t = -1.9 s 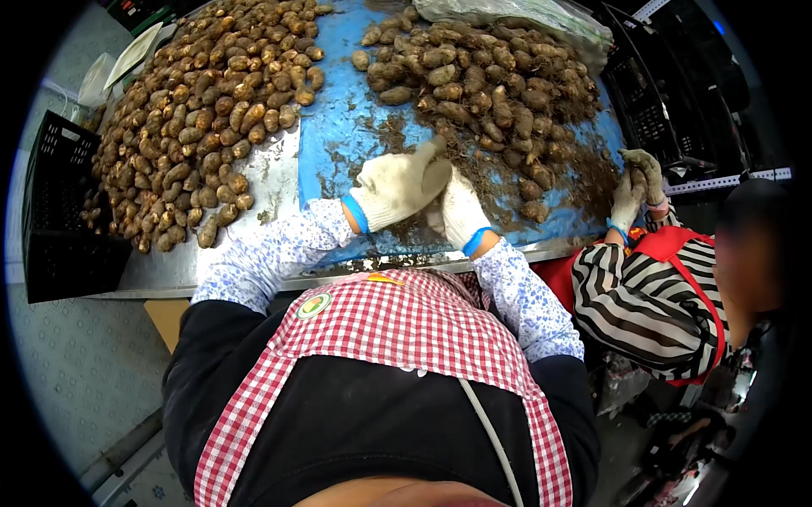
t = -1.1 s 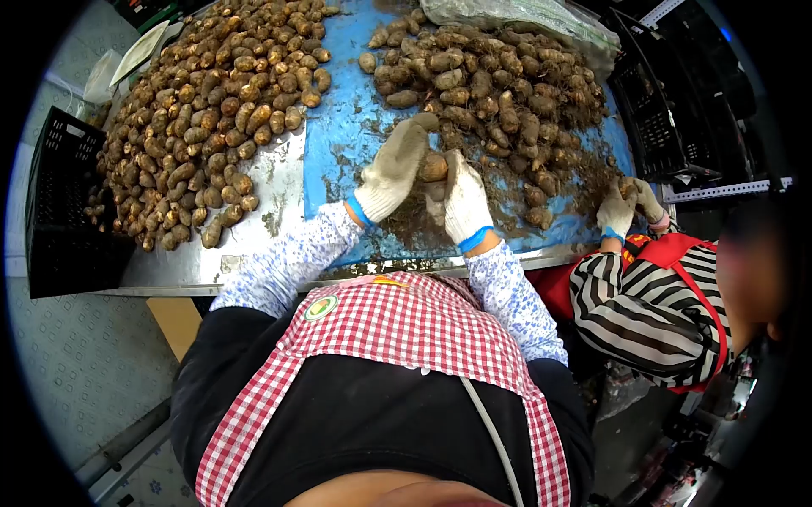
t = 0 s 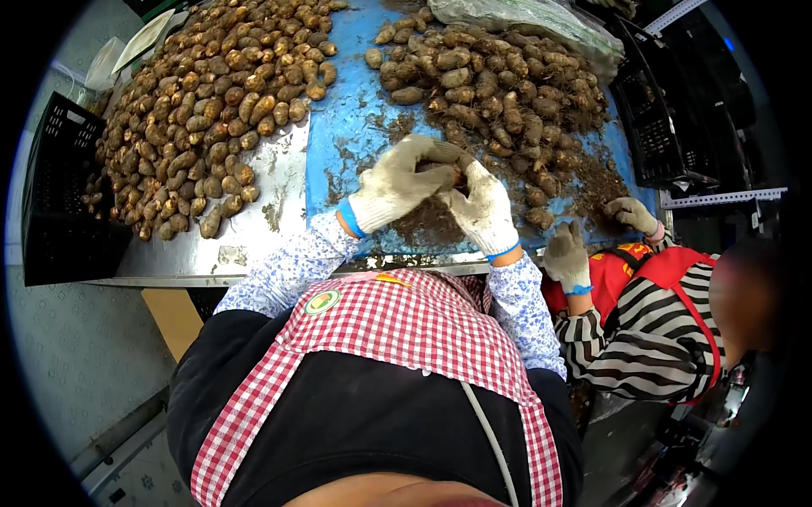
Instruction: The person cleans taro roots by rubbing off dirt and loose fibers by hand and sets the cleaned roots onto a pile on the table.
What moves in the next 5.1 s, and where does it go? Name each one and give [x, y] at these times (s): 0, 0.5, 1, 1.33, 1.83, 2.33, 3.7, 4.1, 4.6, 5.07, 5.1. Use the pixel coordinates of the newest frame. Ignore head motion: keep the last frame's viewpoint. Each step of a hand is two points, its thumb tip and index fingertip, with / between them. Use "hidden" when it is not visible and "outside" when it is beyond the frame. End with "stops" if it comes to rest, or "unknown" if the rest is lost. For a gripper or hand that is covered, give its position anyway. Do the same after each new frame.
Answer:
plump brown taro root: [450, 174] [453, 169] [440, 172] [446, 169] [438, 172] [441, 162] [436, 175] [408, 143] hidden hidden hidden
long tapered taro root: hidden hidden hidden hidden hidden hidden hidden hidden [494, 98] [448, 158] [448, 160]
left hand: [446, 168]/[448, 156] [436, 138]/[443, 136] [424, 140]/[436, 141] [441, 157]/[438, 148] [418, 142]/[424, 144] [429, 152]/[435, 136] [425, 159]/[445, 157] [397, 113]/[412, 119] [200, 107]/[225, 83] [436, 161]/[436, 152] [434, 167]/[433, 163]
right hand: [442, 188]/[451, 155] [448, 191]/[466, 156] [432, 190]/[450, 152] [432, 181]/[455, 147] [431, 189]/[450, 151] [475, 160]/[470, 154] [437, 176]/[447, 143] [492, 134]/[504, 122] [497, 117]/[504, 101] [455, 160]/[449, 152] [453, 167]/[453, 153]

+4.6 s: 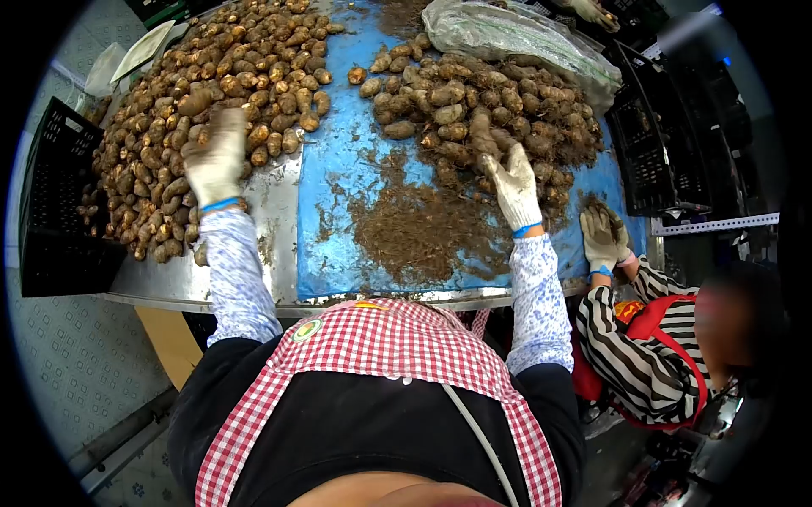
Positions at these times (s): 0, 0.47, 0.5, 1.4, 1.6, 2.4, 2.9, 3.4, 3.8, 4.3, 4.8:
long tapered taro root: [483, 137] [436, 199] [436, 200] [439, 186] [439, 182] [426, 203] [408, 174] [427, 241] [418, 209] [411, 207] [426, 209]
left hand: [196, 135]/[221, 112] [425, 202]/[425, 193] [423, 207]/[422, 202] [417, 181]/[423, 167] [418, 157]/[426, 145] [416, 205]/[429, 187] [380, 167]/[394, 155] [413, 208]/[420, 184] [390, 188]/[396, 165] [394, 195]/[406, 183] [395, 200]/[404, 191]
right hand: [485, 157]/[493, 139] [443, 201]/[437, 191] [441, 206]/[442, 192] [438, 177]/[436, 175] [466, 168]/[439, 167] [431, 199]/[419, 199] [441, 205]/[443, 191] [430, 202]/[425, 200] [452, 200]/[448, 195] [420, 210]/[421, 192] [462, 199]/[440, 192]

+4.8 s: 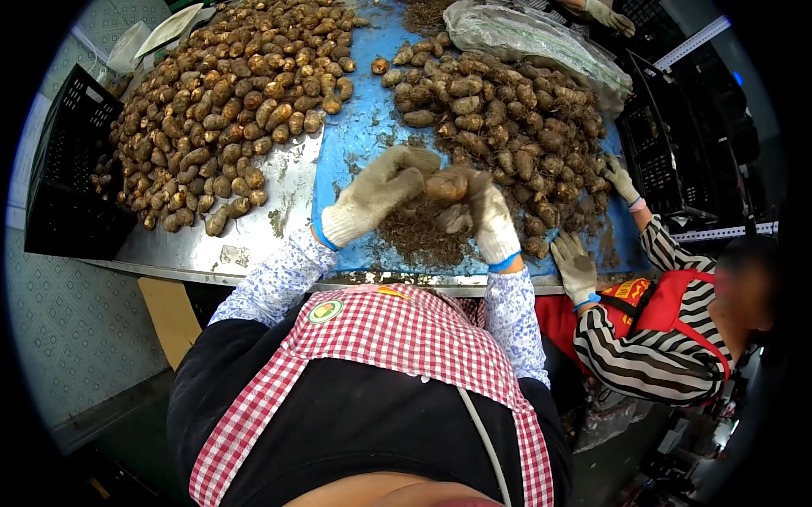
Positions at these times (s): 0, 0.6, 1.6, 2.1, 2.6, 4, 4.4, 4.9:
long tapered taro root: [445, 185] [449, 186] [441, 173] [439, 167] [405, 169] hidden hidden hidden
oblong brown taro root: hidden hidden hidden hidden hidden [439, 186] [442, 172] [429, 172]
left hand: [417, 173]/[426, 166] [418, 156]/[430, 154] [407, 162]/[418, 157] [400, 160]/[415, 158] [375, 164]/[382, 151] [429, 174]/[437, 163] [419, 154]/[433, 144] [414, 152]/[425, 146]
right hand: [481, 177]/[458, 172] [487, 187]/[462, 176] [445, 184]/[440, 172] [479, 167]/[483, 155] [475, 174]/[478, 178] [446, 176]/[442, 166] [436, 190]/[432, 185] [477, 173]/[472, 155]

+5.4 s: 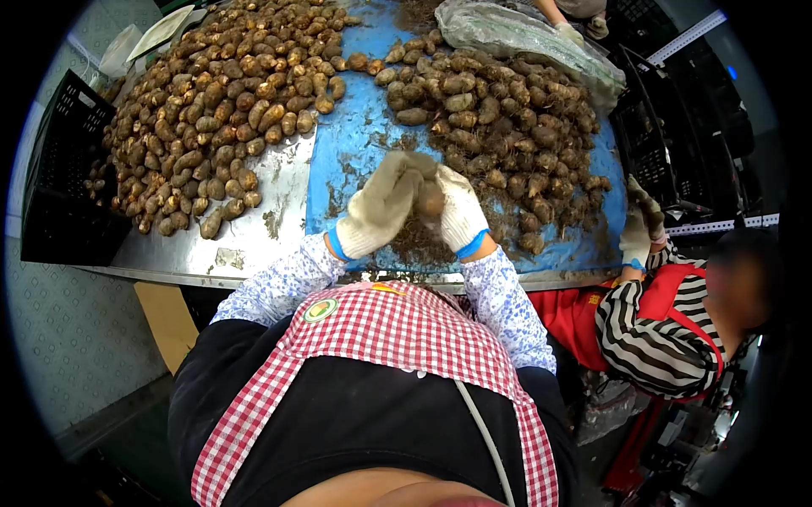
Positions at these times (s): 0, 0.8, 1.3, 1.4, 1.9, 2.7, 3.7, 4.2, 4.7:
oblong brown taro root: [430, 198] [434, 180] [428, 184] [427, 188] [437, 157] [404, 145] hidden hidden hidden
pale-tipped oval taro root: hidden hidden hidden hidden hidden hidden [436, 128] [435, 146] [433, 169]
left hand: [410, 175]/[418, 167] [408, 150]/[411, 146] [415, 178]/[430, 163] [412, 177]/[423, 162] [416, 161]/[430, 140] [389, 146]/[414, 139] [401, 116]/[394, 102] [424, 170]/[423, 151] [411, 150]/[435, 149]
right hand: [440, 160]/[426, 164] [431, 195]/[455, 160] [438, 179]/[444, 156] [438, 180]/[447, 158] [438, 170]/[433, 168] [424, 180]/[427, 181] [434, 126]/[442, 118] [445, 162]/[433, 161] [425, 178]/[440, 172]

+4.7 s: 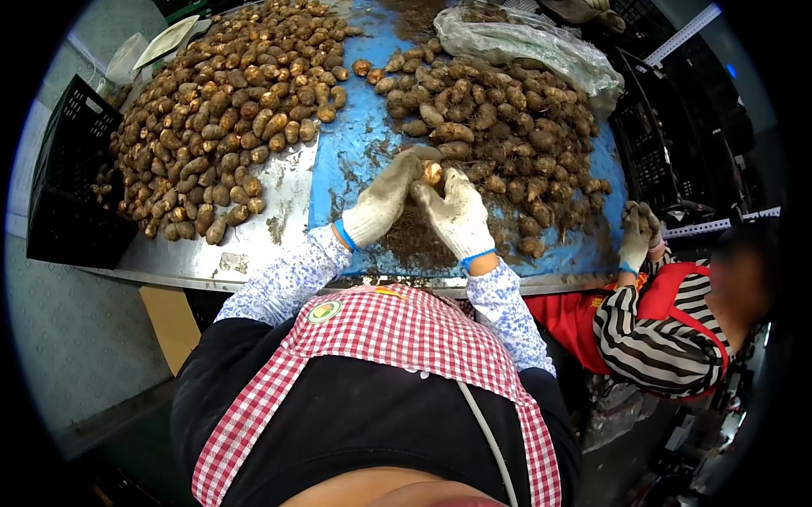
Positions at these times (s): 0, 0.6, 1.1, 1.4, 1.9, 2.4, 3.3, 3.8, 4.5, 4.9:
pale-tipped oval taro root: [430, 174] [426, 178] [418, 173] [404, 175] [343, 157] hidden hidden hidden hidden hidden
small white-tipped taro root: hidden hidden hidden [418, 153] [418, 153] [399, 149] [414, 161] [425, 169] [409, 158] [424, 170]
left hand: [408, 155]/[432, 154] [413, 156]/[435, 167] [407, 168]/[420, 153] [387, 160]/[412, 150] [334, 141]/[349, 138] [379, 123]/[372, 110] [422, 175]/[419, 177] [403, 148]/[423, 151] [380, 139]/[416, 151] [400, 155]/[422, 162]
right hand: [423, 183]/[438, 176] [425, 195]/[437, 191] [422, 192]/[444, 186] [453, 179]/[453, 181] [444, 195]/[440, 186] [405, 156]/[412, 141] [428, 174]/[433, 166] [446, 163]/[434, 159] [445, 190]/[447, 180] [426, 185]/[435, 192]

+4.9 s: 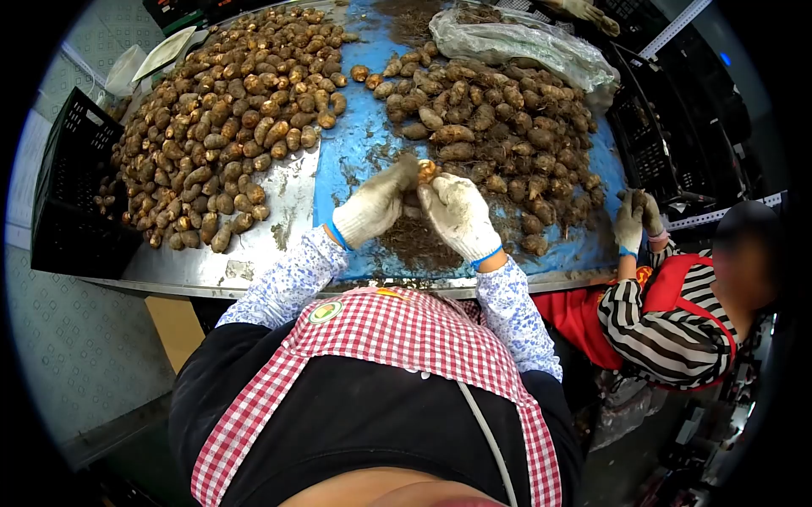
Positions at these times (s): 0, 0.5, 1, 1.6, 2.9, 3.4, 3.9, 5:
small white-tipped taro root: [424, 172] [421, 173] [411, 190] [320, 81] hidden hidden hidden hidden
small brown taro root: [430, 118] [430, 118] [430, 118] [428, 112] [429, 163] [425, 173] [421, 175] [409, 175]
left hand: [400, 158]/[422, 165] [412, 168]/[429, 171] [411, 182]/[424, 181] [299, 72]/[324, 67] [422, 161]/[420, 161] [404, 150]/[421, 156] [400, 156]/[421, 161] [393, 159]/[409, 158]
right hand: [427, 187]/[436, 194] [419, 195]/[431, 195] [408, 204]/[423, 196] [428, 131]/[437, 113] [435, 154]/[438, 154] [445, 170]/[430, 170] [418, 201]/[420, 200] [406, 189]/[417, 185]

